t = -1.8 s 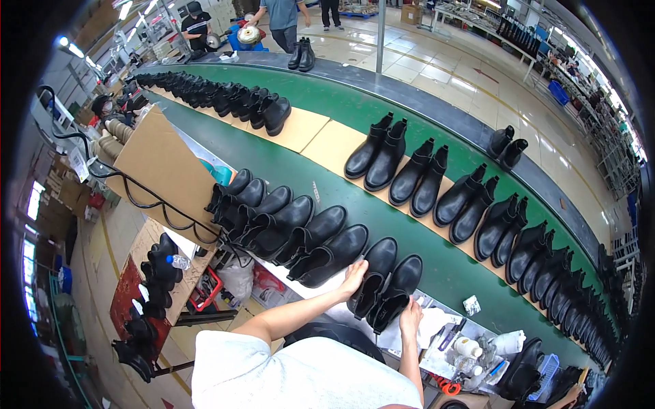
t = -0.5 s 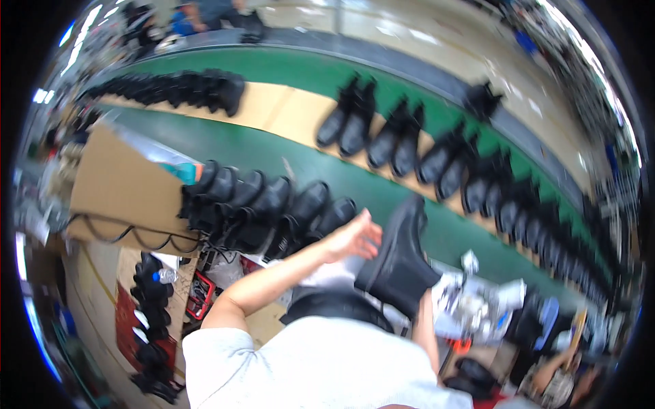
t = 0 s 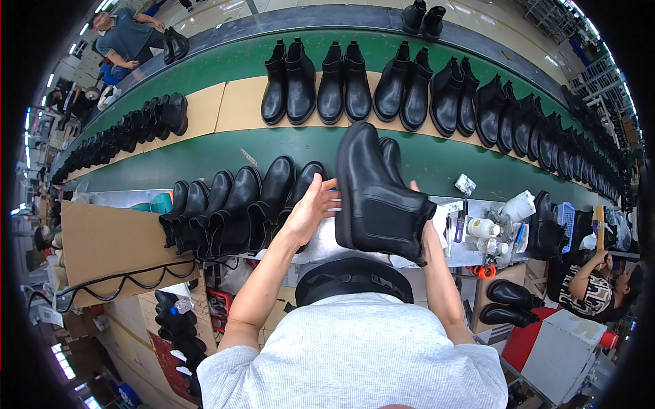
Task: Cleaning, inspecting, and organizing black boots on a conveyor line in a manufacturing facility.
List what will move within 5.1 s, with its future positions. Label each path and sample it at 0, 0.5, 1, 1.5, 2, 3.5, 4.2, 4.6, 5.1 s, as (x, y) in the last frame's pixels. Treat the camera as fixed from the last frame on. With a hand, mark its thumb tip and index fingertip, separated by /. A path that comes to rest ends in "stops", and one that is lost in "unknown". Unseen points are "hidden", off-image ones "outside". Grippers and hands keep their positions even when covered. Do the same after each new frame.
black ankle boot: (377, 199) (330, 159) (333, 186) (326, 205) (354, 192) (342, 201) (363, 225) stops
black ankle boot: (390, 164) (359, 186) (391, 187) (405, 205) (404, 189) (419, 187) (425, 174) (419, 183) (349, 129)
left hand: (313, 172)/(346, 184) (350, 187)/(370, 184) (311, 183)/(334, 183) (309, 189)/(336, 184) (332, 182)/(325, 158) (326, 181)/(344, 190) (390, 195)/(393, 186) (357, 177)/(374, 178) (329, 134)/(343, 136)
right hand: (413, 183)/(385, 194) (416, 172)/(398, 168) (413, 172)/(386, 178) (416, 173)/(390, 182) (419, 175)/(420, 187) (420, 179)/(430, 169) (421, 163)/(407, 159) (421, 166)/(403, 163) (461, 226)/(463, 224)

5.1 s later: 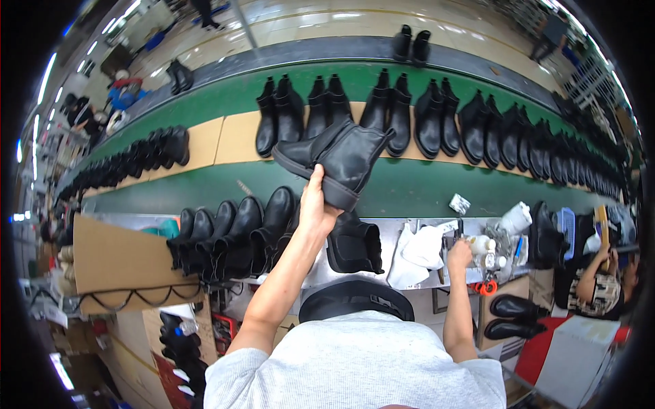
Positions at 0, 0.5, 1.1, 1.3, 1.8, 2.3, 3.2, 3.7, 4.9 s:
black ankle boot: (354, 245) (354, 245) (354, 245) (354, 245) (354, 245) (354, 245) (351, 237) (344, 222) (331, 242)
black ankle boot: (336, 161) (327, 168) (339, 169) (340, 166) (341, 168) (353, 179) (413, 256) (435, 267) (383, 236)
purple-handled trimming tool: (458, 235) (425, 209) (367, 213) (366, 210) (369, 209) (458, 237) hidden hidden (468, 249)
left hand: (317, 166)/(331, 167) (309, 171)/(324, 173) (317, 175)/(336, 178) (319, 176)/(336, 178) (322, 174)/(329, 181) (333, 188)/(337, 188) (362, 211)/(326, 187) (352, 210)/(335, 177) (321, 219)/(352, 207)
right hand: (457, 246)/(459, 244) (428, 223)/(429, 212) (365, 221)/(376, 208) (367, 221)/(376, 207) (371, 215)/(377, 203) (449, 243)/(467, 227) (412, 213)/(404, 214) (449, 223)/(428, 230) (376, 199)/(388, 188)

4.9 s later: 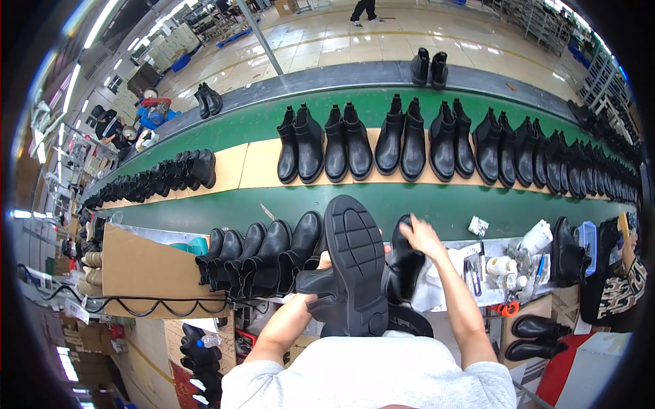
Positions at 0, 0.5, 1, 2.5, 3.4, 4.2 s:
black ankle boot: (353, 266) (337, 265) (365, 271) (356, 274) (368, 278) (336, 265)
white cleaning cloth: (435, 283) (435, 283) (442, 268) (472, 261) stops
tan rubber cleaning block: hidden hidden hidden (419, 238) (386, 232) (435, 221)
left hand: (344, 244)/(374, 233) (301, 243)/(336, 220) (339, 238)/(366, 217) (337, 204)/(364, 216) (357, 215)/(378, 218) (355, 195)/(371, 216)
right hand: (399, 225)/(411, 213) (345, 310)/(334, 268) (438, 279)/(446, 268) (413, 243)/(424, 220) (380, 236)/(374, 216) (428, 226)/(429, 205)

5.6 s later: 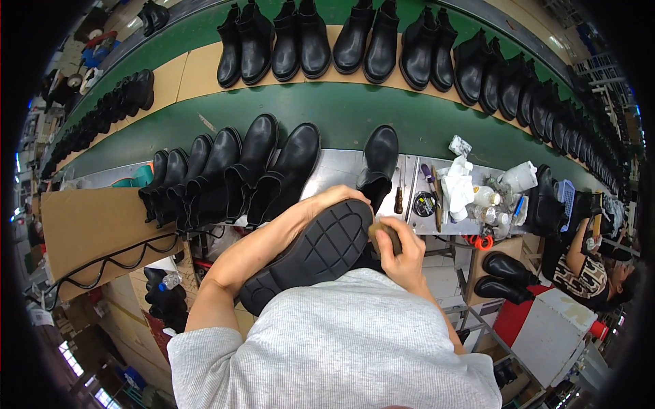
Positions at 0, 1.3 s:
tan rubber cleaning block: (385, 237) (378, 249)
right hand: (380, 225)/(384, 213) (369, 236)/(372, 226)

